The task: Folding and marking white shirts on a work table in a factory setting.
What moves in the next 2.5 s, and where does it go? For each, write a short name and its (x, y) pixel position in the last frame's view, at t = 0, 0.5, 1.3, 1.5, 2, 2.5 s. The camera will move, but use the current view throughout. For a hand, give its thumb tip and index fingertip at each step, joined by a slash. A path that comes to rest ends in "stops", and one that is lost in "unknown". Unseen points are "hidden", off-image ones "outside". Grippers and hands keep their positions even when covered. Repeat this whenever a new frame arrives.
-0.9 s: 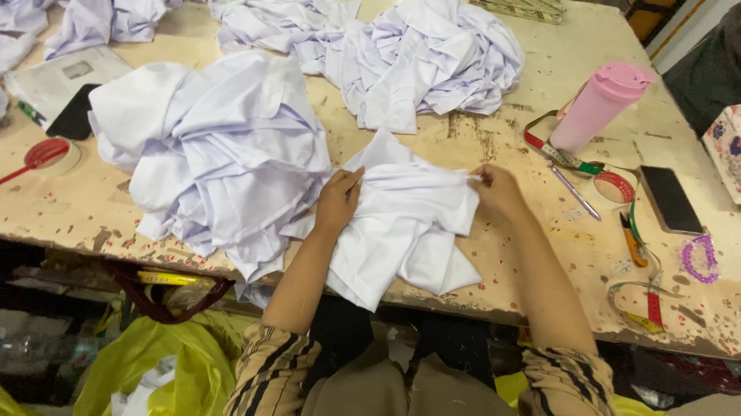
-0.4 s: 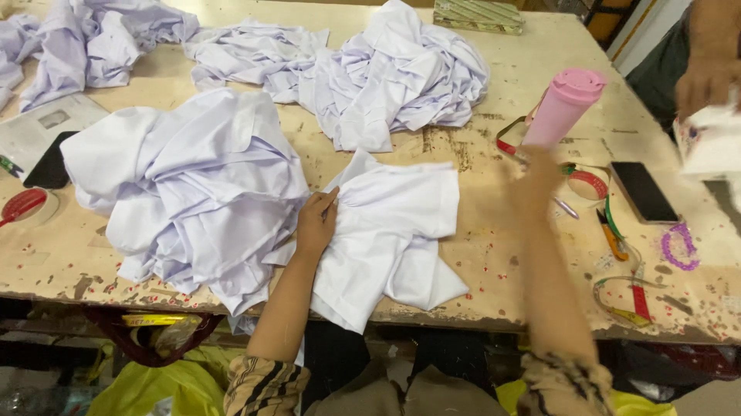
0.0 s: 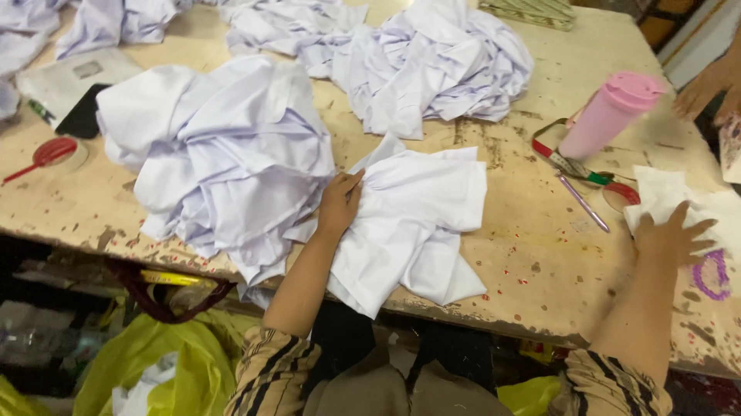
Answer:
white shirt: (405, 222) (404, 227) (432, 222) (434, 222) stops
white tissue sheet: (660, 196) (643, 194) (500, 160) (529, 155) stops
multicolored measuring tape: (585, 173) (578, 178) (594, 192) stops
red and white tape roll: (619, 196) (602, 210) (590, 202) stops
left hand: (357, 185)/(364, 172) (359, 185)/(364, 171) (401, 179)/(408, 172) (401, 177)/(409, 168) (396, 159)/(405, 152) (394, 157)/(406, 153)
right hand: (651, 213)/(690, 203) (631, 214)/(653, 197) (503, 178)/(503, 167) (516, 180)/(522, 169) (490, 186)/(493, 174) (511, 176)/(513, 169)

